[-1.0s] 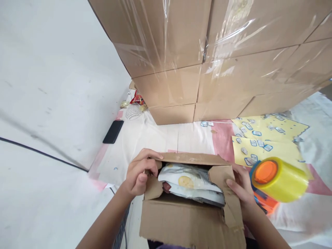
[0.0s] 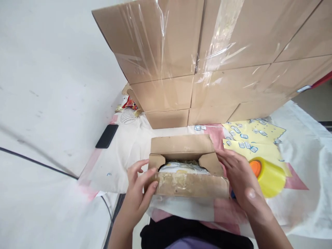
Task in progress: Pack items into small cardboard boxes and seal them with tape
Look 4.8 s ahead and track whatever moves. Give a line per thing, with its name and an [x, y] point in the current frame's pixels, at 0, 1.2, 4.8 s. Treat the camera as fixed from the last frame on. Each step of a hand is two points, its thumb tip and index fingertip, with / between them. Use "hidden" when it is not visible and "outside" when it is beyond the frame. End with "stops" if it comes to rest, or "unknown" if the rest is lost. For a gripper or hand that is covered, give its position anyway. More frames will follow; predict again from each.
small cardboard box with old tape on its flaps: [187, 169] [185, 168] [178, 165]
blue and orange tape dispenser with yellow roll: [265, 178] [257, 185] hidden
left hand: [151, 180]/[156, 170] [203, 188]/[199, 166] outside

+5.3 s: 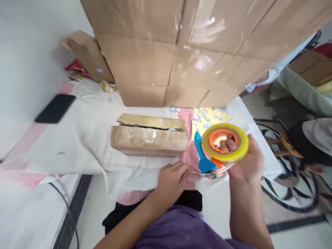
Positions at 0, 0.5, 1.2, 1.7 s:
blue and orange tape dispenser with yellow roll: [220, 149] [218, 140] [214, 123] [214, 123]
strip of clear tape: hidden [171, 163] [150, 150] [146, 132]
left hand: [190, 171]/[196, 174] [123, 171]/[117, 170] [150, 158]/[154, 153] [132, 153]/[123, 132]

